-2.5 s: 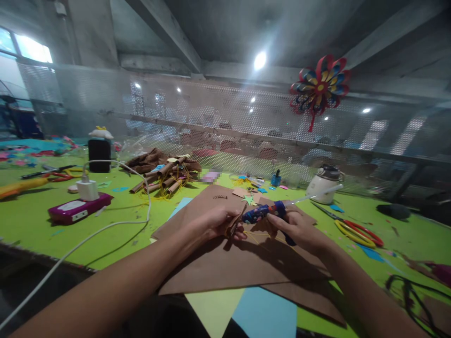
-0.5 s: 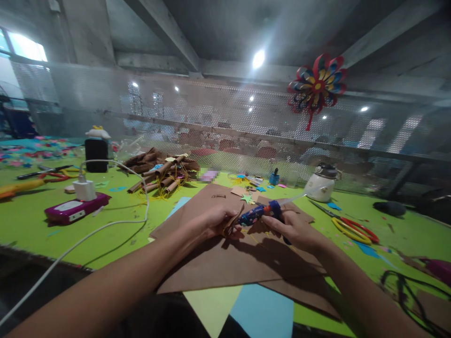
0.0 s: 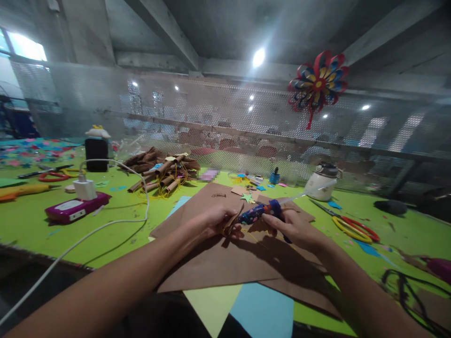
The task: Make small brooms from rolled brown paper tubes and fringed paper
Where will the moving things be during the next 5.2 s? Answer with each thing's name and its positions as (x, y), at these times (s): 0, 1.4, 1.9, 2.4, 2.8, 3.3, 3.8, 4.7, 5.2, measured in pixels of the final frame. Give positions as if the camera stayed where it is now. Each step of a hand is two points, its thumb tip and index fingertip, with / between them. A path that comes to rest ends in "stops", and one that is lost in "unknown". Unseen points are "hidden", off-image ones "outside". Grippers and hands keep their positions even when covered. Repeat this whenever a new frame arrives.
blue hot glue gun: (264, 210) (263, 211) (264, 212) (263, 210) (262, 211) (262, 211) (266, 208) (268, 206) (271, 204)
right hand: (263, 217)/(270, 233) (262, 219)/(264, 229) (263, 219)/(266, 231) (262, 216)/(263, 230) (261, 218)/(264, 233) (261, 219)/(265, 232) (263, 213)/(268, 231) (266, 210)/(270, 227) (269, 207)/(272, 223)

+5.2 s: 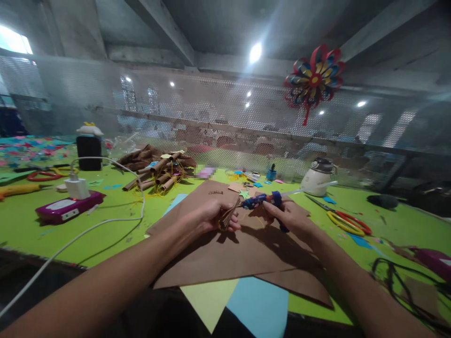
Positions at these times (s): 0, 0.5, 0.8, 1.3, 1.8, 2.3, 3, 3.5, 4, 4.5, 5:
blue hot glue gun: (266, 200) (275, 206) stops
folded brown paper broom: (228, 216) (232, 206) (226, 202) (225, 194) (225, 198) (231, 196) (227, 197) (229, 197) (226, 199) stops
yellow string: hidden (253, 229) hidden hidden hidden hidden hidden hidden hidden hidden (238, 227)
left hand: (234, 208)/(237, 213) (234, 200)/(237, 210) (229, 194)/(231, 201) (229, 190)/(234, 196) unknown
right hand: (264, 203)/(268, 219) (284, 206)/(282, 200) (253, 203)/(249, 204) (223, 204)/(227, 213) (226, 211)/(228, 218) (229, 210)/(233, 217) (227, 216)/(229, 219) (227, 209)/(229, 218) (225, 220)/(225, 220) (225, 218)/(222, 218) (240, 204)/(238, 203)

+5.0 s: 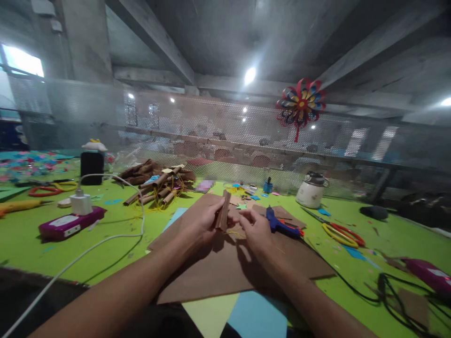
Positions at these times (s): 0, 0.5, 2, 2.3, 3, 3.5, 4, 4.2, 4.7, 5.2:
folded brown paper broom: (223, 212) (229, 216) (232, 227) (249, 199) (261, 186) (277, 182) (276, 183) (251, 220) (240, 230) (242, 241)
yellow string: (238, 240) (254, 234) hidden hidden (246, 224) (247, 228) (249, 226) (247, 243) (228, 262) (237, 283)
left hand: (226, 198)/(232, 209) (232, 205)/(238, 215) (239, 214)/(249, 229) (219, 194)/(228, 208) (204, 199)/(202, 195) (204, 194)/(207, 197) (196, 187)/(195, 181) (226, 181)/(228, 186) (257, 212)/(266, 229) (250, 214)/(254, 218)
right hand: (240, 217)/(238, 217) (258, 199)/(257, 212) (249, 223)/(241, 215) (257, 207)/(261, 202) (272, 195)/(276, 193) (286, 189)/(285, 188) (290, 189)/(288, 190) (272, 212)/(267, 209) (266, 221)/(253, 217) (255, 212)/(250, 205)

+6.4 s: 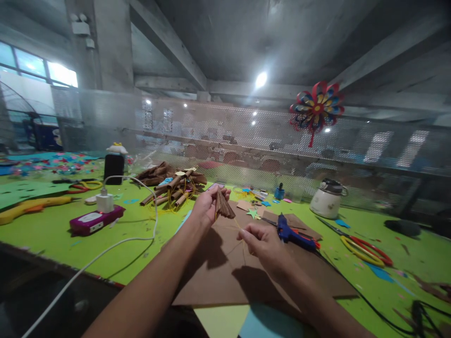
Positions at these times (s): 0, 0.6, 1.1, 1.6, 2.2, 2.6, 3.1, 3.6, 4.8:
folded brown paper broom: (223, 205) (225, 204) (226, 203) (224, 204) (216, 205) (211, 206) (222, 208) (218, 203) (214, 214)
yellow string: (238, 228) (237, 229) (218, 241) (216, 242) (223, 236) (202, 246) (216, 256) (206, 253) (208, 256)
right hand: (239, 232)/(240, 243) (239, 233)/(236, 245) (226, 240)/(218, 230) (219, 273)/(216, 280) (209, 288)/(213, 307) outside (226, 232)/(221, 227) (239, 230)/(229, 242) unknown

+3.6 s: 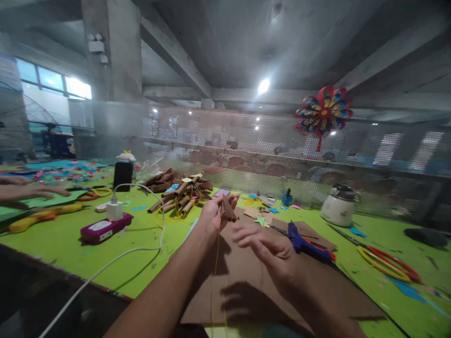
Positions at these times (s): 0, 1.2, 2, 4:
folded brown paper broom: (227, 209) (223, 222) (242, 246) (220, 213)
yellow string: (216, 263) (219, 266) (223, 300) (237, 240)
left hand: (224, 197)/(229, 193) (237, 198)/(241, 202) (268, 226)/(266, 247) (221, 194)/(221, 195)

